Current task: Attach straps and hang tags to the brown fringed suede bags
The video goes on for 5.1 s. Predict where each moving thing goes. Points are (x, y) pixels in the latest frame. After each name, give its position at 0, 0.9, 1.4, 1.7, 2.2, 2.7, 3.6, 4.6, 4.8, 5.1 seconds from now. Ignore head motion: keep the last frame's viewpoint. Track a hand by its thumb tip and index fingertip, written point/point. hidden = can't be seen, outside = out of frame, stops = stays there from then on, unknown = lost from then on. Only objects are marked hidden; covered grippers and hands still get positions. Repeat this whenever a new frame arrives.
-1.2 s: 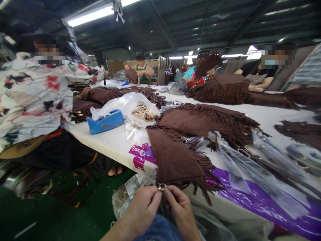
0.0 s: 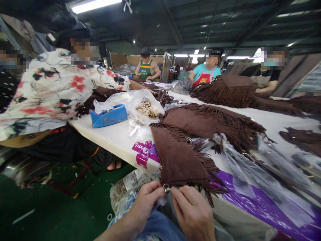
brown hang tag with white string: hidden hidden hidden hidden hidden hidden hidden (176, 197) (181, 196) (175, 175)
left hand: (167, 190)/(167, 194) (168, 192)/(164, 194) (167, 190)/(168, 191) (169, 193)/(170, 187) (168, 190)/(167, 183) (166, 190)/(166, 188) (150, 167)/(149, 175) (169, 175)/(163, 180) (167, 173)/(162, 178) (159, 175)/(163, 174)
right hand: (174, 194)/(170, 191) (170, 193)/(171, 200) (170, 188)/(170, 199) (170, 192)/(170, 201) (172, 193)/(172, 199) (171, 194)/(169, 197) (171, 185)/(166, 180) (172, 175)/(173, 185) (172, 175)/(173, 183) (181, 182)/(176, 172)

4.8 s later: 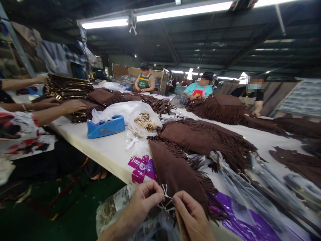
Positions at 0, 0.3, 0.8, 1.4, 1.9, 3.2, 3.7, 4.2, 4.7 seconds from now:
brown fringed suede bag: (177, 174) (177, 174) (178, 174) (176, 176) (177, 177) (171, 83) hidden hidden hidden
brown fringed suede bag: (198, 139) (198, 139) (198, 139) (198, 139) (198, 139) (198, 139) (198, 139) (189, 135) (192, 140)
brown hang tag with white string: (181, 226) (175, 199) (169, 203) (158, 203) (121, 224) (163, 116) hidden hidden hidden
left hand: (167, 197)/(162, 202) (159, 199)/(162, 198) (156, 202)/(165, 190) (151, 207)/(157, 201) (119, 220)/(113, 226) (164, 71)/(161, 66) (170, 136)/(174, 132) (197, 147)/(205, 143) (198, 153)/(205, 155)
right hand: (172, 198)/(172, 208) (182, 208)/(175, 194) (175, 211)/(172, 218) (166, 208)/(168, 216) (177, 210)/(168, 189) unknown

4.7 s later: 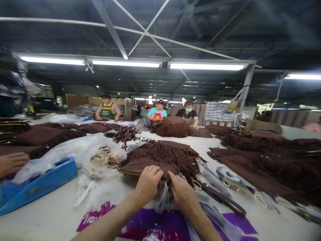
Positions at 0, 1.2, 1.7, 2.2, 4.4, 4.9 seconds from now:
brown fringed suede bag: (152, 166) (158, 188) (155, 181) stops
left hand: (156, 179)/(162, 179) (117, 203)/(124, 194) (85, 209)/(95, 200) (86, 211)/(92, 205) unknown
right hand: (174, 184)/(168, 171) (192, 209)/(187, 199) (118, 218)/(111, 225) (110, 198)/(109, 203) unknown

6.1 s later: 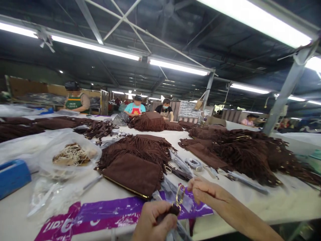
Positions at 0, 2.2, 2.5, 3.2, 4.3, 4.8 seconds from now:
coiled plastic-wrapped strap with gold clasps: (173, 214) hidden (153, 228) (153, 235) (161, 225) (162, 225)
left hand: (178, 219)/(176, 230) (126, 189)/(130, 183) (135, 171)/(134, 174) (146, 187)/(153, 187) (147, 186)/(152, 183) (148, 188)/(154, 184)

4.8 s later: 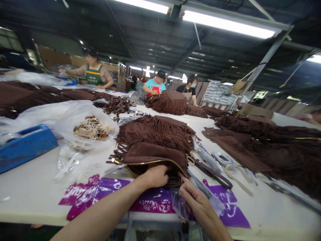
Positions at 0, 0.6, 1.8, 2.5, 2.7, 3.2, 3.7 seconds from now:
coiled plastic-wrapped strap with gold clasps: (184, 224) (172, 222) (175, 207) stops
left hand: (166, 177)/(173, 173) (167, 171)/(173, 171) (173, 177)/(169, 177) (176, 180)/(170, 180) (176, 181)/(172, 181) (175, 184)/(173, 182) (174, 173)/(171, 172)
right hand: (179, 187)/(185, 202) (168, 180)/(168, 188) (184, 168)/(181, 168) (188, 161)/(182, 161) (189, 172)/(186, 170) (177, 166)/(174, 166) (180, 170)/(178, 176)

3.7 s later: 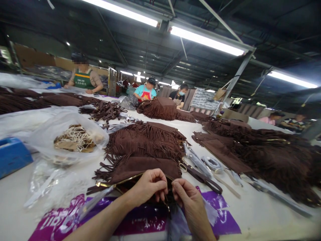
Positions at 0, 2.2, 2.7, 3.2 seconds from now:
brown fringed suede bag: (143, 171) (154, 182) (159, 189) (151, 183)
coiled plastic-wrapped strap with gold clasps: (173, 224) hidden (153, 198) hidden
left hand: (169, 185)/(165, 185) (134, 189)/(138, 183) (143, 179)/(141, 184) (96, 198)/(104, 200)

